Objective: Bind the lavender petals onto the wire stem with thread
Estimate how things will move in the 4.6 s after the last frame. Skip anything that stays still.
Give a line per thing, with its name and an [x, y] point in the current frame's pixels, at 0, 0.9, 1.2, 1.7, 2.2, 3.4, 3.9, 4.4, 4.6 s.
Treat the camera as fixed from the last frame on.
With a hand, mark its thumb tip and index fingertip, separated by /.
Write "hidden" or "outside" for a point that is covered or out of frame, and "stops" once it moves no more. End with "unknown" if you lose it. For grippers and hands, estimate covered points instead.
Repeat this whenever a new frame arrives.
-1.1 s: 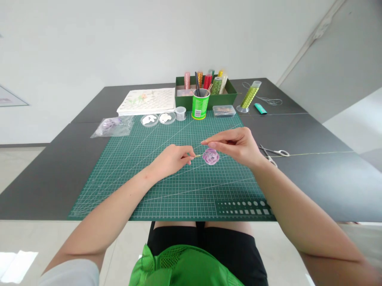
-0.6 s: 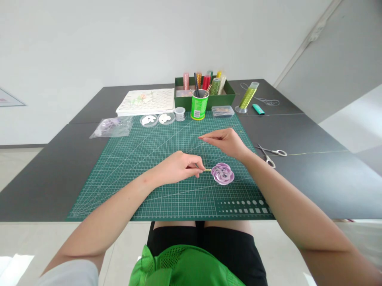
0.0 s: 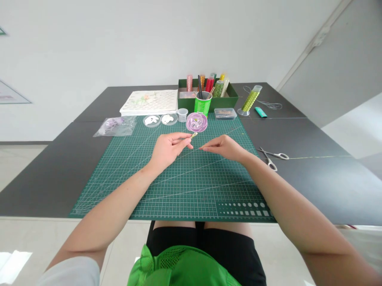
lavender flower on wire stem: [196, 122] [208, 136] [208, 134] [207, 134] [208, 134] [214, 142] [211, 139] stops
left hand: [192, 140]/[194, 137] [197, 145]/[200, 144] [197, 146]/[200, 144] [199, 148]/[202, 147] stops
right hand: [202, 150]/[199, 151] [204, 140]/[206, 139] [204, 139]/[207, 140] [203, 141]/[206, 140] [204, 141]/[204, 140] [196, 149]/[201, 143] [200, 146]/[205, 143] [201, 148]/[203, 143] [201, 149]/[202, 143]

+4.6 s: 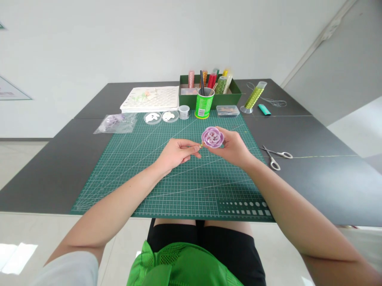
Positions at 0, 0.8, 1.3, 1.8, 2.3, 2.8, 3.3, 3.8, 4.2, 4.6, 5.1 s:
lavender flower on wire stem: [213, 137] [200, 122] [218, 143] [224, 158] [219, 166] [219, 172] [220, 159] [217, 148] [213, 141] [211, 139] [213, 145]
left hand: [201, 148]/[204, 148] [192, 136]/[194, 136] [204, 153]/[203, 144] [207, 165]/[205, 149] [203, 167]/[197, 157] [202, 166]/[196, 158] [202, 161]/[194, 152] [200, 155]/[193, 148] [200, 153]/[193, 146] [199, 152]/[196, 145] [200, 154]/[199, 144]
right hand: [202, 147]/[203, 140] [200, 141]/[196, 143] [207, 139]/[205, 141] [202, 161]/[201, 160] [200, 168]/[203, 159] [202, 166]/[201, 159] [199, 157]/[200, 157] [206, 151]/[199, 146] [202, 157]/[197, 149] [200, 152]/[202, 150] [198, 155]/[202, 154]

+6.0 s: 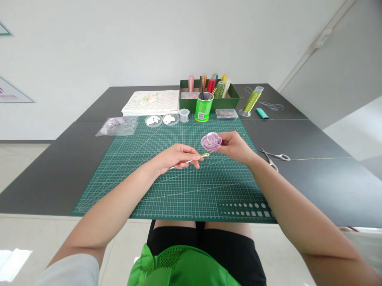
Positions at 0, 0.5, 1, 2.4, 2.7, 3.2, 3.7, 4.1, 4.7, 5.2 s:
lavender flower on wire stem: [211, 142] [215, 146] [215, 148] [218, 153] [200, 126] [197, 126] [215, 165] [230, 189] [206, 130] [189, 120]
thin green thread: hidden hidden hidden hidden [199, 144] [199, 148] [205, 156] [206, 156] [199, 144] [205, 145]
left hand: [202, 158]/[202, 161] [204, 161]/[203, 164] [203, 160]/[202, 163] [205, 161]/[203, 164] [195, 140]/[193, 144] [190, 139]/[188, 142] [198, 162]/[196, 165] [210, 178]/[209, 181] [195, 140]/[193, 142] [182, 132]/[183, 130]
right hand: [206, 150]/[210, 151] [200, 152]/[204, 155] [208, 147]/[208, 145] [199, 152]/[203, 155] [202, 144]/[198, 148] [205, 150]/[200, 154] [209, 154]/[204, 157] [203, 143]/[199, 143] [203, 145]/[201, 148] [208, 149]/[208, 151]

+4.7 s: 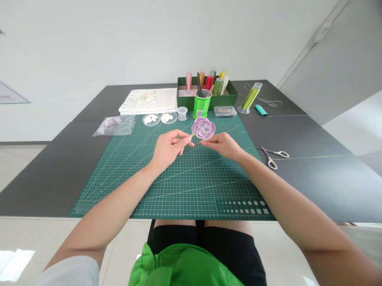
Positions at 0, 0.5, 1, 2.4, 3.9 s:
lavender flower on wire stem: [204, 129] [187, 118] [207, 144] [226, 176] [188, 118]
thin green thread: [198, 142] [203, 144] [206, 152] [207, 151] [202, 152]
left hand: [192, 138]/[191, 141] [180, 131]/[181, 129] [192, 147]/[190, 150] [207, 170]/[205, 173] [185, 135]/[186, 134]
right hand: [201, 144]/[199, 146] [207, 147]/[206, 149] [214, 156]/[208, 154] [206, 138]/[202, 138] [207, 158]/[205, 159]

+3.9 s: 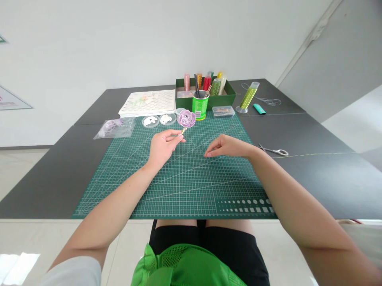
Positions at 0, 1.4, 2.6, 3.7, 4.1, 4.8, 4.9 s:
lavender flower on wire stem: [186, 119] [234, 180] [212, 141] [213, 143] [215, 148] [218, 172] [219, 173]
thin green thread: [201, 152] [209, 153] hidden hidden hidden [200, 157] [200, 157]
left hand: [184, 135]/[184, 134] [211, 178]/[212, 179] [199, 151]/[203, 151] [202, 153]/[196, 155] [203, 158]/[198, 160] [201, 168]/[199, 170] [202, 168]/[199, 170]
right hand: [206, 158]/[205, 159] [205, 136]/[203, 136] [218, 127]/[220, 121] [198, 148]/[202, 149] [200, 146]/[201, 147] [199, 149]/[201, 151] [198, 150]/[201, 152]

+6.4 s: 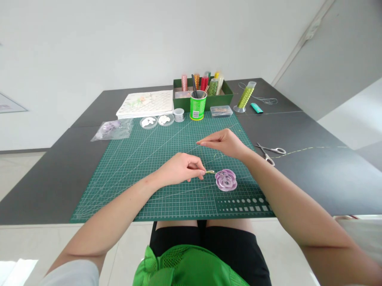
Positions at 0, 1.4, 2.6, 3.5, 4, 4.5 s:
lavender flower on wire stem: [226, 180] [213, 144] [204, 133] [202, 128] [198, 129] [197, 129]
left hand: [206, 174]/[204, 178] [199, 155]/[197, 155] [196, 145]/[198, 145] [193, 141]/[195, 148] stops

